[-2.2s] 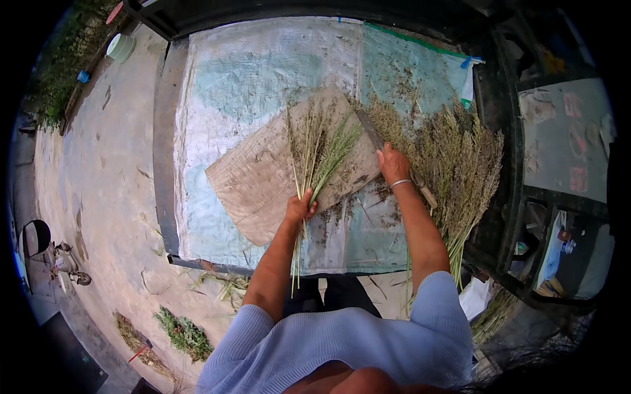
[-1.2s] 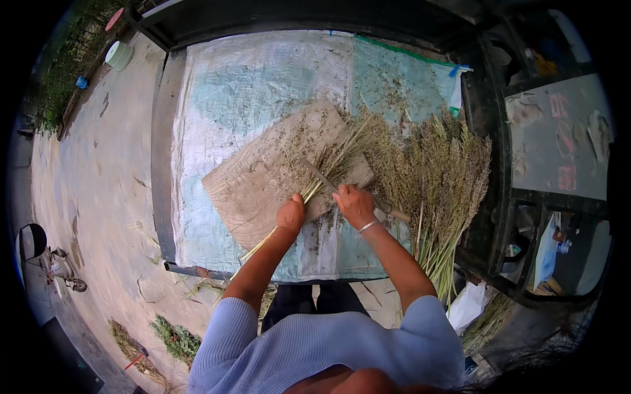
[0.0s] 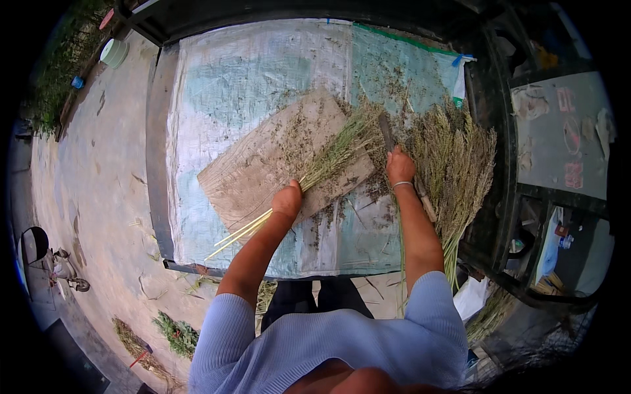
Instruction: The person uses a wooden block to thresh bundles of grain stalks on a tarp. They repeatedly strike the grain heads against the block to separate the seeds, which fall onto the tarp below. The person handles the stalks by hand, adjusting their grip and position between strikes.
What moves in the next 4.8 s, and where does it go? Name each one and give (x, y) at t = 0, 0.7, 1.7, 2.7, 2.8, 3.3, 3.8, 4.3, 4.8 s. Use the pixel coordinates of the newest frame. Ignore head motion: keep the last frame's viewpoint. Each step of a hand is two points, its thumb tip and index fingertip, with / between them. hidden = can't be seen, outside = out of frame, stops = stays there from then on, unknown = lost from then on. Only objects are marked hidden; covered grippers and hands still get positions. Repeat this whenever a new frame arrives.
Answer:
small bundle of green grain stalks: (317, 173) (312, 173) (310, 161) (305, 169) (306, 170) (303, 172) stops
long cleaver with wooden handle: (388, 140) (334, 158) (334, 154) (350, 200) (348, 195) (346, 173) (349, 181) stops
left hand: (296, 189)/(293, 191) (298, 191)/(291, 190) (302, 187)/(292, 198) (301, 194)/(302, 196) (302, 199)/(303, 196) (301, 193)/(306, 200) (295, 194)/(298, 200) (310, 205)/(309, 205) (302, 202)/(293, 200)
right hand: (381, 154)/(388, 157) (337, 174)/(346, 173) (344, 164)/(353, 162) (348, 215)/(357, 214) (345, 207)/(356, 204) (325, 190)/(340, 185) (304, 189)/(303, 189) (305, 190)/(302, 194) (342, 191)/(354, 191)

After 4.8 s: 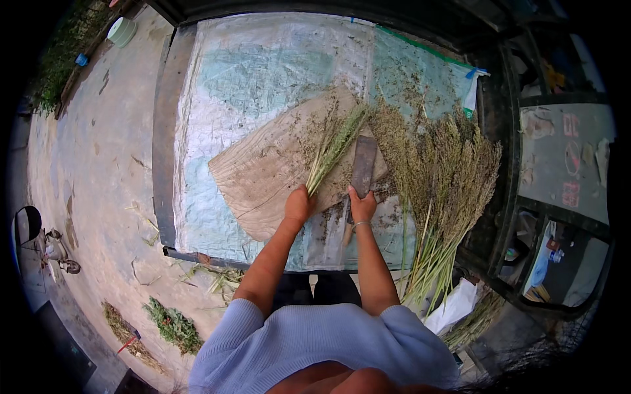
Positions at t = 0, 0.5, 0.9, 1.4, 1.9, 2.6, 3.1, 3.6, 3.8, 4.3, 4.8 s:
long cleaver with wooden handle: (361, 177) (332, 180) (334, 182) (379, 159) (369, 174) (368, 169) (343, 176) (343, 177) (381, 132) (392, 136) (373, 195)
left hand: (314, 196)/(306, 193) (311, 191)/(298, 189) (304, 191)/(297, 188) (299, 187)/(295, 188) (298, 191)/(294, 190) (307, 188)/(295, 188) (315, 181)/(311, 202) (313, 181)/(310, 202) (314, 180)/(310, 201) (315, 184)/(315, 199) (314, 185)/(312, 189)
right hand: (354, 188)/(365, 189) (343, 192)/(352, 187) (349, 188)/(358, 187) (377, 178)/(385, 178) (375, 186)/(385, 186) (370, 183)/(379, 181) (352, 184)/(361, 183) (354, 183)/(363, 180) (380, 148)/(388, 152) (391, 152)/(400, 156) (365, 211)/(369, 212)

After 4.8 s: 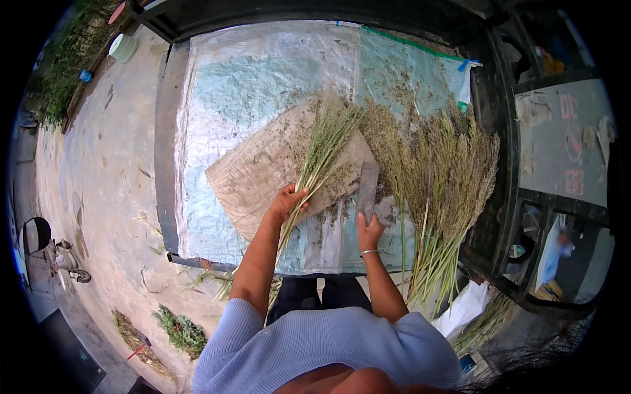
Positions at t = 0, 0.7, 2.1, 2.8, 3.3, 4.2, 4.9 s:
long cleaver with wooden handle: (367, 197) (351, 207) (351, 207) (391, 196) (388, 205) (341, 179) (355, 160)
left hand: (307, 189)/(305, 193) (302, 189)/(306, 196) (321, 202)/(318, 205) (317, 197)/(309, 211) (309, 189)/(309, 203) (309, 189)/(306, 205) (307, 188)/(302, 205)
right hand: (360, 213)/(365, 214) (306, 188)/(317, 186) (313, 181)/(316, 184) (376, 207)/(393, 207) (384, 219)/(389, 219) (348, 194)/(357, 187) (362, 178)/(370, 176)

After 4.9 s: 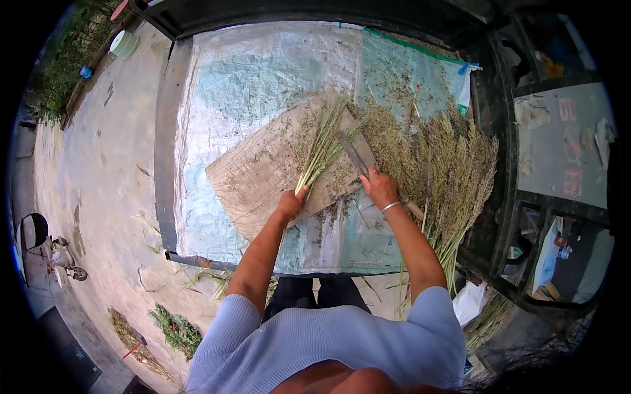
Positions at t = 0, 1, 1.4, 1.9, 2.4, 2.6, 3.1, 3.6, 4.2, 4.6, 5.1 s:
small bundle of green grain stalks: (311, 167) (307, 170) (305, 170) (306, 169) (304, 168) (309, 167) (308, 169) (316, 172) (322, 174) stops
long cleaver with wooden handle: (356, 160) (349, 177) (350, 168) (335, 183) (329, 185) (370, 142) (368, 147) (375, 164) (345, 178) (336, 180) (339, 183)
left hand: (307, 187)/(302, 204) (314, 195)/(305, 202) (309, 193)/(299, 203) (305, 187)/(297, 205) (303, 187)/(296, 204) (310, 187)/(301, 204) (315, 193)/(309, 200) (306, 189)/(297, 184) (303, 188)/(306, 171) stops
right hand: (363, 178)/(371, 176) (358, 192)/(368, 188) (355, 184)/(366, 182) (344, 195)/(352, 191) (340, 190)/(349, 186) (374, 157)/(383, 156) (373, 165)/(381, 164) (376, 177)/(384, 178) (353, 194)/(363, 193) (348, 194)/(358, 192) (347, 197)/(357, 194)

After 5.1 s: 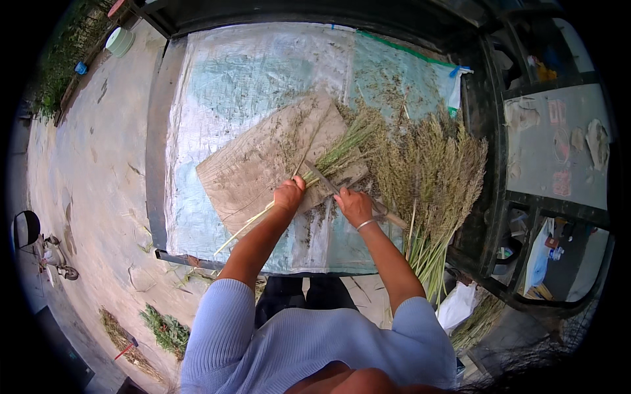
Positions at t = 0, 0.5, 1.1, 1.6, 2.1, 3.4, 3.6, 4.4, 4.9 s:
small bundle of green grain stalks: (315, 174) (310, 172) (310, 163) (299, 192) (290, 175) (280, 222) (282, 224) (310, 212) (296, 225)
long cleaver with wooden handle: (327, 182) (347, 187) (360, 156) (364, 156) (392, 238) (433, 192) (381, 219) (361, 256) (382, 198)
left hand: (295, 188)/(296, 175) (286, 187)/(285, 184) (299, 189)/(288, 192) (290, 210)/(279, 211) (279, 199)/(281, 218) (254, 258)/(265, 269) (259, 252)/(272, 272) (289, 247)/(287, 264) (291, 256)/(277, 270)
right hand: (336, 196)/(346, 194) (351, 202)/(361, 204) (363, 172)/(372, 173) (365, 168)/(374, 168) (392, 252)/(399, 253) (431, 212)/(435, 215) (383, 237)/(388, 234) (360, 279)/(375, 278) (386, 219)/(402, 225)

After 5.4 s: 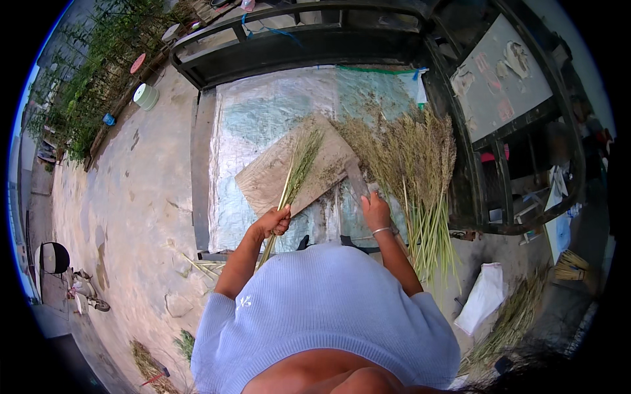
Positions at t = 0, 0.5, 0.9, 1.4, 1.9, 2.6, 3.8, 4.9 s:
small bundle of green grain stalks: (292, 185) (300, 190) (303, 184) (275, 194) (278, 222) (274, 267) (280, 264) (290, 215)
long cleaver with wooden handle: (359, 185) (375, 246) (380, 235) (380, 214) (379, 217) hidden hidden (368, 222)
left hand: (289, 204)/(282, 218) (292, 212)/(282, 211) (293, 206)/(284, 209) (269, 225)/(263, 225) (280, 245)/(272, 247) (289, 281)/(285, 279) (290, 285)/(275, 281) (287, 243)/(282, 223)
right hand: (363, 198)/(371, 198) (375, 258)/(381, 258) (377, 247)/(381, 248) (376, 227)/(379, 226) (379, 229)/(379, 232) (300, 218)/(305, 222) (264, 229)/(271, 237) (295, 224)/(296, 226)

